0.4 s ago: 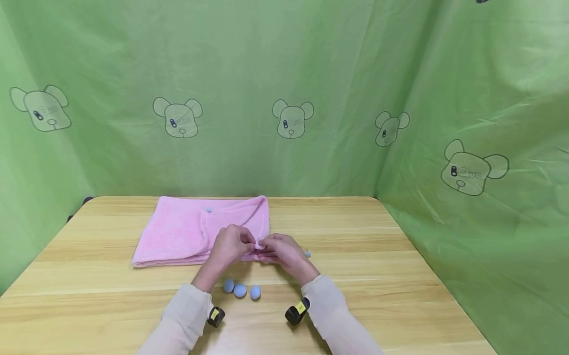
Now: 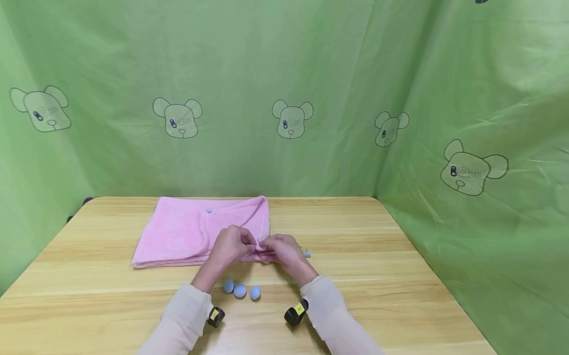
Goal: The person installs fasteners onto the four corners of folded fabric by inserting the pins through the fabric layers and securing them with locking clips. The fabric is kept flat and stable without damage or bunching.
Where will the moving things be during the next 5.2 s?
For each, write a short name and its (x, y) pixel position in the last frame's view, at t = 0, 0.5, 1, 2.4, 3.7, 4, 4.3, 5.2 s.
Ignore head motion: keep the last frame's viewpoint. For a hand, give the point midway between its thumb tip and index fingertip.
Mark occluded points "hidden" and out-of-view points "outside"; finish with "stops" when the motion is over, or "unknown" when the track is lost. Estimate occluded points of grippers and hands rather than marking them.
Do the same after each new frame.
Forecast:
round blue locking clip: (255, 293) (255, 293) hidden (251, 238) (254, 235) stops
left hand: (269, 248) (268, 266) (273, 292) (269, 239) (271, 233) stops

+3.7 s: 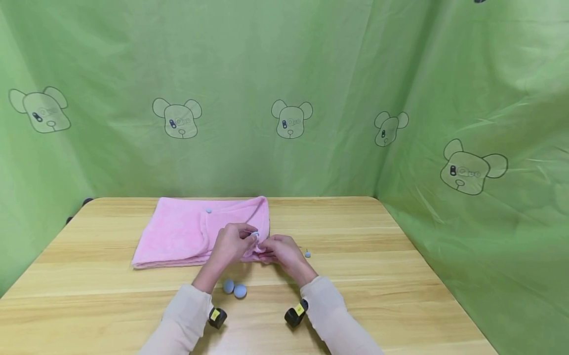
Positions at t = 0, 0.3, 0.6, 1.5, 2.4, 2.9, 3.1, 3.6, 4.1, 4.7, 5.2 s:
pink folded fabric: (197, 233) (198, 233) (198, 233) (197, 232) (197, 232) (198, 232) (197, 233) (197, 233) (198, 232) (197, 233) (185, 233)
round blue locking clip: (254, 235) (254, 236) (255, 235) (256, 236) (256, 237) (259, 239) (259, 240) (259, 245) (259, 239) (244, 225) (229, 217)
left hand: (271, 233) (271, 232) (271, 232) (273, 235) (274, 235) (271, 234) (272, 236) (272, 242) (270, 246) (256, 226) (227, 203)

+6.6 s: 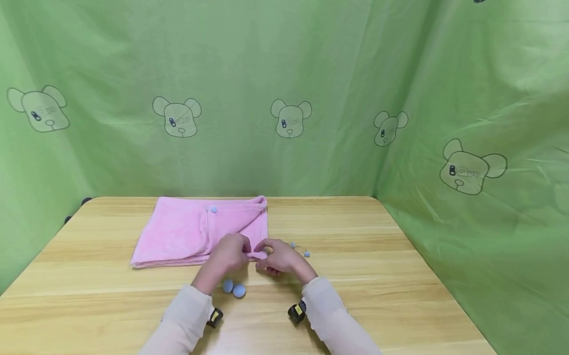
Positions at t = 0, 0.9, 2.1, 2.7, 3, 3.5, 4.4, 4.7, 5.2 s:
small blue-headed pin: (307, 254) (307, 254) (307, 255) (282, 248) (271, 244) (260, 247) (258, 250) hidden hidden
left hand: (264, 256) (266, 244) (264, 241) (264, 241) (265, 239) (266, 241) (265, 245) stops
right hand: (270, 258) (275, 239) (317, 252) (304, 244) (284, 245) (272, 248) (272, 239) (271, 244) (271, 245)

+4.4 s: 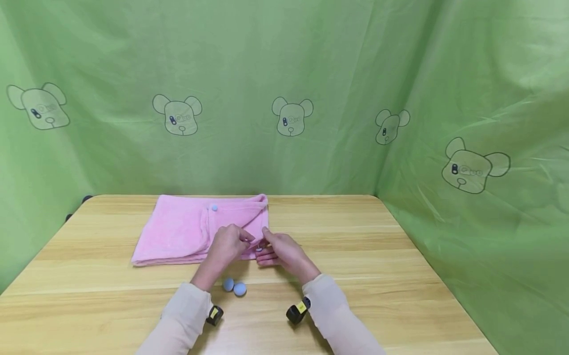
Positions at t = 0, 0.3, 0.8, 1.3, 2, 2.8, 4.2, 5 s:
round blue locking clip: (239, 289) (239, 289) (239, 289) (239, 289) (241, 289) hidden (253, 234) (258, 234)
left hand: (266, 243) (266, 244) (267, 245) (268, 244) (250, 283) (259, 260) (269, 230) (275, 232)

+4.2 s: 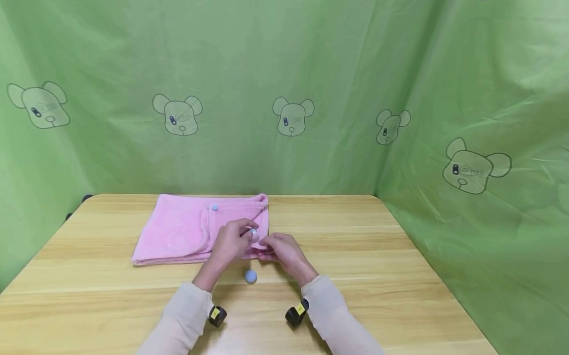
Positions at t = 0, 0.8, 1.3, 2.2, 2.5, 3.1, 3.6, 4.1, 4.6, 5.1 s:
round blue locking clip: (253, 234) (258, 234) (258, 236) (258, 242) (259, 240) (259, 235) (248, 222) (219, 210) stops
left hand: (270, 230) (275, 232) (274, 232) (273, 239) (273, 242) (269, 241) (257, 225) (236, 204) (271, 239) (263, 257)

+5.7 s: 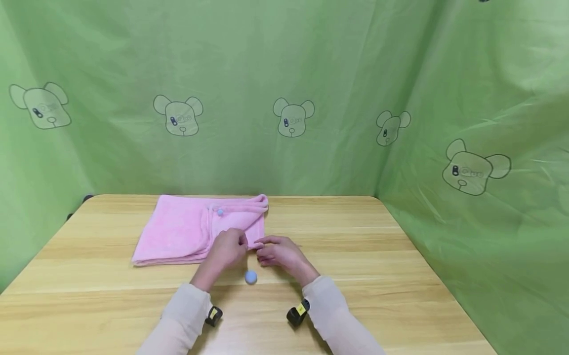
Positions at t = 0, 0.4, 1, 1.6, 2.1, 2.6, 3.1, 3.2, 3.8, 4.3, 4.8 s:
small blue-headed pin: hidden hidden hidden (291, 247) (287, 247) (284, 247) (277, 246) (274, 244) (258, 246) hidden hidden
right hand: (270, 246) (273, 242) (292, 230) (306, 243) (304, 255) (299, 248) (291, 246) (288, 245) (272, 246) stops

